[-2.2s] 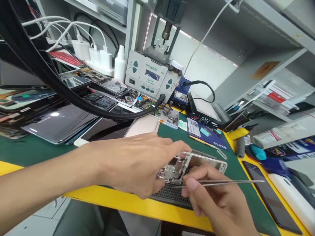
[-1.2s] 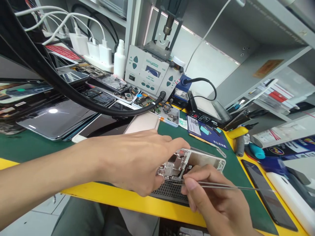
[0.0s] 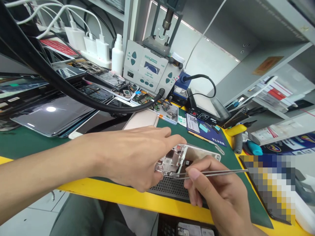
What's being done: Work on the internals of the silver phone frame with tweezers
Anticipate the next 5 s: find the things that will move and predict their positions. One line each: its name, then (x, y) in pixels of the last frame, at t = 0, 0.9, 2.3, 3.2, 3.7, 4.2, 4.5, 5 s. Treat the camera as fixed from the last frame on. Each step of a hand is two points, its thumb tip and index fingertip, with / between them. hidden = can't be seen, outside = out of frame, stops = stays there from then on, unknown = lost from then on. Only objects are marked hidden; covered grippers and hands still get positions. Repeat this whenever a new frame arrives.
metal tweezers: (209, 174) (207, 175) (208, 178) (216, 191) (215, 199) (219, 195) (216, 182) (215, 180)
left hand: (160, 175)/(185, 151) (158, 175)/(185, 152) (156, 175)/(178, 159) (155, 177)/(174, 162) (155, 178)/(174, 160) (156, 177)/(178, 157) (155, 176)/(174, 160) (155, 177)/(176, 160)
right hand: (190, 167)/(190, 180) (187, 169)/(185, 183) (187, 174)/(184, 184) (186, 183)/(183, 190) (191, 187)/(189, 189) (189, 185)/(186, 186) (190, 175)/(189, 183) (190, 174)/(188, 183)

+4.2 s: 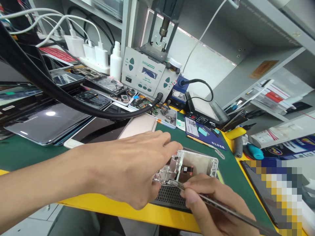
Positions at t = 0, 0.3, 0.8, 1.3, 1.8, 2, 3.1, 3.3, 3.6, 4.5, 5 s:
metal tweezers: (219, 206) (215, 191) (215, 189) (212, 184) (211, 190) (212, 191) (212, 192) (213, 193) (213, 194) (214, 195) (213, 189)
left hand: (154, 185)/(177, 163) (153, 185)/(172, 167) (153, 186)/(174, 167) (152, 185)/(174, 168) (150, 184)/(179, 174) (148, 184)/(178, 174) (148, 185)/(171, 177) (147, 186)/(171, 177) (146, 186)/(171, 179) (147, 185)/(170, 178) (150, 182)/(176, 175)
right hand: (188, 193)/(184, 196) (189, 183)/(187, 192) (188, 182)/(187, 192) (190, 178)/(186, 190) (186, 185)/(183, 195) (188, 187)/(185, 194) (183, 186)/(180, 192) (184, 188)/(180, 193) (183, 189)/(179, 192) (183, 189)/(179, 192) (185, 184)/(182, 188)

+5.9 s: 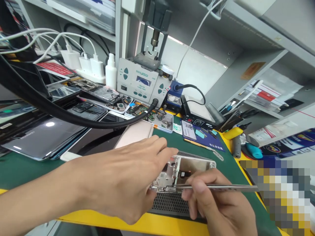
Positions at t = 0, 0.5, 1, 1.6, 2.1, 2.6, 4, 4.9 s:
silver phone frame: (181, 173) (184, 174) (182, 173) (184, 172) (184, 172) (187, 172) (188, 172) (190, 171)
metal tweezers: (215, 187) (229, 159) (214, 188) (204, 196) (249, 180) (269, 170) (259, 163) (235, 153)
left hand: (147, 188)/(168, 172) (153, 191)/(166, 168) (149, 190)/(174, 154) (149, 188)/(166, 172) (149, 186)/(176, 158) (158, 173)/(168, 167) (154, 177)/(175, 153) (156, 178)/(177, 155)
right hand: (192, 182)/(187, 194) (216, 153)/(207, 158) (183, 179)/(178, 176) (181, 183)/(179, 176) (210, 168)/(215, 161) (231, 155)/(231, 154) (226, 152)/(225, 156) (211, 143)/(205, 144)

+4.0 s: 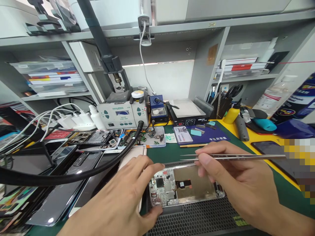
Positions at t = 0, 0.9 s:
metal tweezers: (232, 157) (217, 149)
right hand: (201, 154)/(200, 161) (193, 147)/(189, 150)

